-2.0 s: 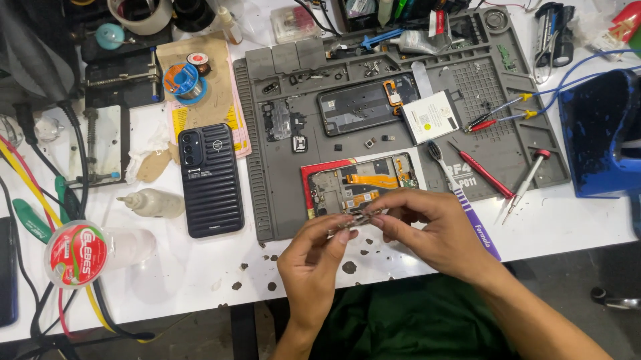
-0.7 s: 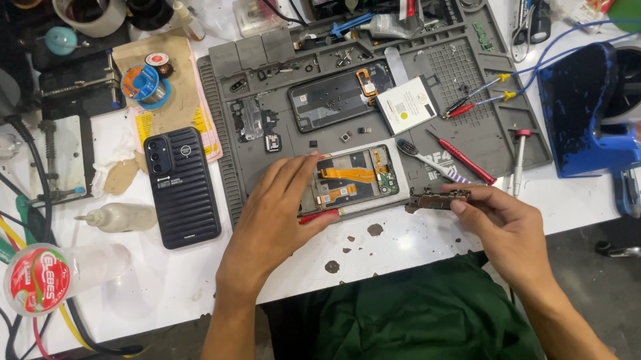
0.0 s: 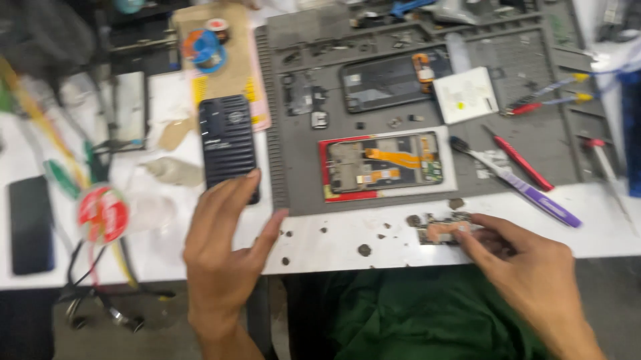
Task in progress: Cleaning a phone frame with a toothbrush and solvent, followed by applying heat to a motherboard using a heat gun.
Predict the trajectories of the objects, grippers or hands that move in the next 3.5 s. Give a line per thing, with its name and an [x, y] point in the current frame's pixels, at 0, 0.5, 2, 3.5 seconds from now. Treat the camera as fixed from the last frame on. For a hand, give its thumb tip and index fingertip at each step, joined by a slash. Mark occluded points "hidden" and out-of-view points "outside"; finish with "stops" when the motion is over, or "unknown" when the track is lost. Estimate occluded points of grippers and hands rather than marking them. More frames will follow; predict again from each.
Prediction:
left hand: [273, 210]/[250, 181] [46, 262]/[35, 259] outside/[12, 191] [242, 348]/[227, 344]
right hand: [462, 236]/[469, 219] [454, 234]/[461, 221] [491, 218]/[511, 197] [576, 305]/[614, 246]

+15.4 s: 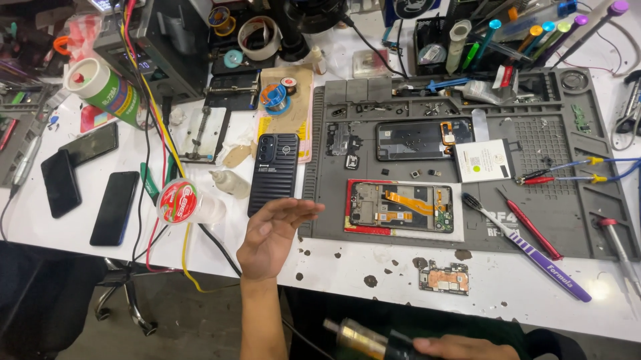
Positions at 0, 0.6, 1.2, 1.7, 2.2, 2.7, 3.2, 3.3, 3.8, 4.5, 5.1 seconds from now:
black corded heat gun with metal nozzle: [416, 352] [426, 352] outside [571, 290] [544, 275] [523, 264] [516, 261] [515, 261] [518, 264] [537, 284] [534, 286]
left hand: [271, 226]/[296, 202] [272, 228]/[296, 203] outside outside [431, 295]/[415, 253] [430, 291]/[416, 258] [428, 292]/[415, 260] [428, 292]/[414, 259] [428, 289]/[413, 260] [424, 296]/[415, 258] [417, 303]/[414, 288]
right hand: outside/[419, 339] outside outside [486, 267]/[500, 269] [449, 254]/[458, 261] [446, 244]/[457, 255] [443, 244]/[452, 255] [442, 244]/[451, 255] [440, 245]/[447, 258] [472, 257]/[481, 270] [469, 257]/[480, 276]

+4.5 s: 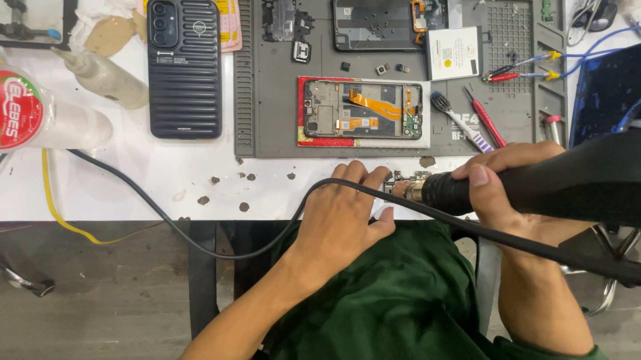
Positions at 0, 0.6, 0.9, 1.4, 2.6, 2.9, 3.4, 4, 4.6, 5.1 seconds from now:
black corded heat gun with metal nozzle: [546, 185] [540, 187] [535, 187] [532, 186] [535, 170] [540, 191] [535, 176] [531, 165] [545, 189] [546, 193]
left hand: [389, 211]/[381, 172] [388, 219]/[385, 204] [389, 223]/[386, 205] [389, 222]/[385, 207] [381, 225]/[383, 206] [388, 232]/[381, 210] [376, 235]/[382, 219] stops
right hand: [472, 162]/[476, 177] [467, 162]/[472, 183] [463, 163]/[468, 182] [462, 164]/[468, 176] [470, 146]/[482, 163] [467, 168]/[473, 183] [479, 150]/[499, 155] [472, 139]/[484, 150] [482, 157]/[483, 176] [482, 162]/[484, 184]

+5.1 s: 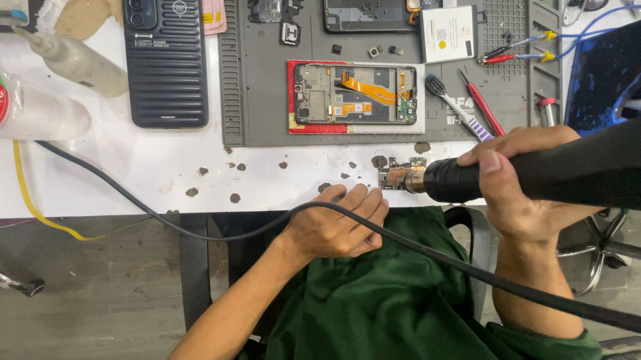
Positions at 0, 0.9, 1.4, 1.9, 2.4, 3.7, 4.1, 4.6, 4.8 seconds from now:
small phone motherboard with copper shield: [402, 175] [402, 175] [402, 175] [402, 175] [402, 175] [402, 175] [402, 175] [398, 173] [370, 160]
black corded heat gun with metal nozzle: [546, 174] [541, 157] [542, 153] [544, 149] [546, 152] [567, 169] [595, 165] [577, 167] [574, 173]
left hand: [375, 219]/[381, 205] [376, 221]/[381, 204] [376, 221]/[381, 204] [376, 219]/[381, 204] [378, 218]/[383, 204] [383, 220]/[392, 202] [392, 190]/[385, 154] [384, 189]/[377, 161] [357, 177]/[343, 142]
right hand: [481, 144]/[483, 167] [480, 127]/[495, 140] [487, 123]/[503, 131] [487, 117]/[491, 134] [496, 120]/[510, 130] [471, 146]/[471, 155] [500, 144]/[501, 152] [510, 144]/[506, 154] [540, 148]/[550, 151]

